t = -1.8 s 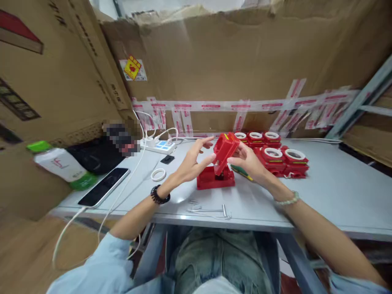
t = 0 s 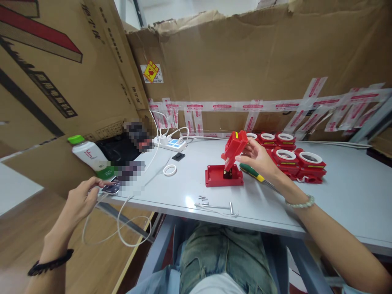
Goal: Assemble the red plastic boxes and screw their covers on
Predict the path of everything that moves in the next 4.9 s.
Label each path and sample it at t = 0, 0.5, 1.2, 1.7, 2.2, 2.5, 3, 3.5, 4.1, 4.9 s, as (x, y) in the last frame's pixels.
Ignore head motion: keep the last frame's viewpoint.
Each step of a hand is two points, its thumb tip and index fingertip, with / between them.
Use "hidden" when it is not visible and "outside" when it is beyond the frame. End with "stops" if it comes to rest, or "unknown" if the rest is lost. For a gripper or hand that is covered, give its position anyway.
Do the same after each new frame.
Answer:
white plastic ring: (170, 170) (170, 170) (170, 170) (171, 169) (201, 152) (234, 139) (229, 147) stops
left hand: (98, 188)/(101, 187) (101, 187)/(104, 188) (182, 161)/(178, 156) (176, 160)/(175, 156) (198, 158)/(198, 146) (233, 148)/(233, 135) (227, 158)/(228, 140) (227, 160)/(227, 143) (228, 155)/(226, 144) (226, 161)/(230, 141)
right hand: (234, 157)/(237, 142) (234, 158)/(236, 142) (236, 155)/(239, 140) (239, 156)/(238, 140) (240, 154)/(238, 142) (237, 158)/(236, 141) (233, 167)/(234, 141) stops

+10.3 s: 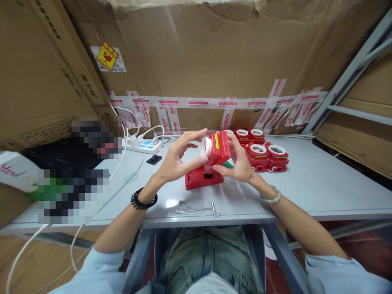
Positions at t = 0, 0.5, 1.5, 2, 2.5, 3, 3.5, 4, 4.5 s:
left hand: (206, 161)/(208, 131) (206, 166)/(211, 139) (206, 162)/(208, 136) (206, 162)/(209, 136) (206, 161)/(209, 136) (206, 160)/(208, 137) (207, 160)/(209, 136) (206, 166)/(213, 141) (207, 169)/(212, 139)

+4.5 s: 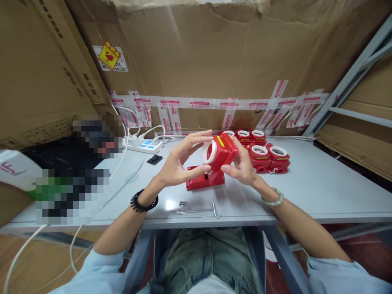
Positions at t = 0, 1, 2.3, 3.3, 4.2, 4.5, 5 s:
left hand: (209, 170)/(214, 140) (209, 161)/(210, 134) (209, 158)/(208, 139) (209, 169)/(215, 139) (210, 164)/(212, 132) (210, 167)/(214, 135) (208, 155)/(211, 139)
right hand: (219, 170)/(219, 140) (219, 164)/(217, 143) (212, 173)/(222, 138) (214, 174)/(223, 137) (220, 163)/(219, 140) (219, 160)/(218, 141) (218, 157)/(213, 145)

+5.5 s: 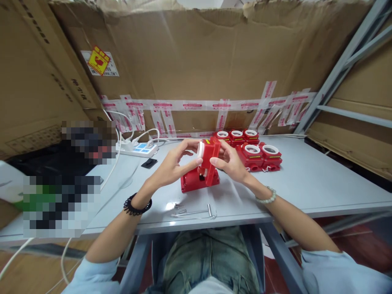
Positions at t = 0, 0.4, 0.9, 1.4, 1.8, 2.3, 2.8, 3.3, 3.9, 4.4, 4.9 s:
red plastic box cover with yellow label: (210, 159) (213, 161) (222, 162) (207, 159) (216, 165) (217, 155) (217, 146) (219, 141) (225, 136) (223, 137) (223, 138)
white plastic ring: (201, 151) (202, 154) (208, 162) (199, 147) (206, 158) (206, 154) (212, 138) (216, 133) (225, 127) (222, 129) (221, 129)
small black square plate: (149, 163) (149, 163) (149, 163) (149, 163) (149, 163) (149, 163) (149, 163) (151, 163) (207, 164) (204, 166) (203, 166)
left hand: (201, 161)/(205, 144) (202, 165)/(204, 145) (198, 156)/(201, 150) (200, 154)/(200, 140) (207, 169)/(209, 147) (204, 167)/(211, 145) (157, 161)/(155, 154) (154, 164)/(152, 161) (208, 172)/(210, 159) (207, 175)/(208, 160) (199, 169)/(198, 153)
right hand: (209, 159)/(207, 144) (212, 152)/(207, 152) (216, 146)/(211, 161) (210, 154)/(205, 143) (215, 144)/(209, 159) unknown

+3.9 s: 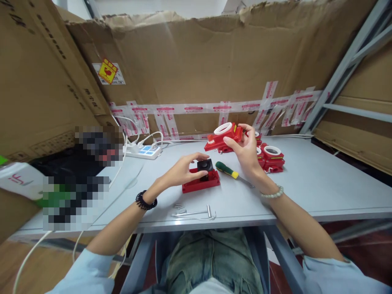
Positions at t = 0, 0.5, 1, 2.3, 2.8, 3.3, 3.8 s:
left hand: (207, 172)/(210, 160) (207, 176)/(208, 161) (198, 169)/(199, 155) (203, 166)/(204, 157) (204, 171)/(205, 161) stops

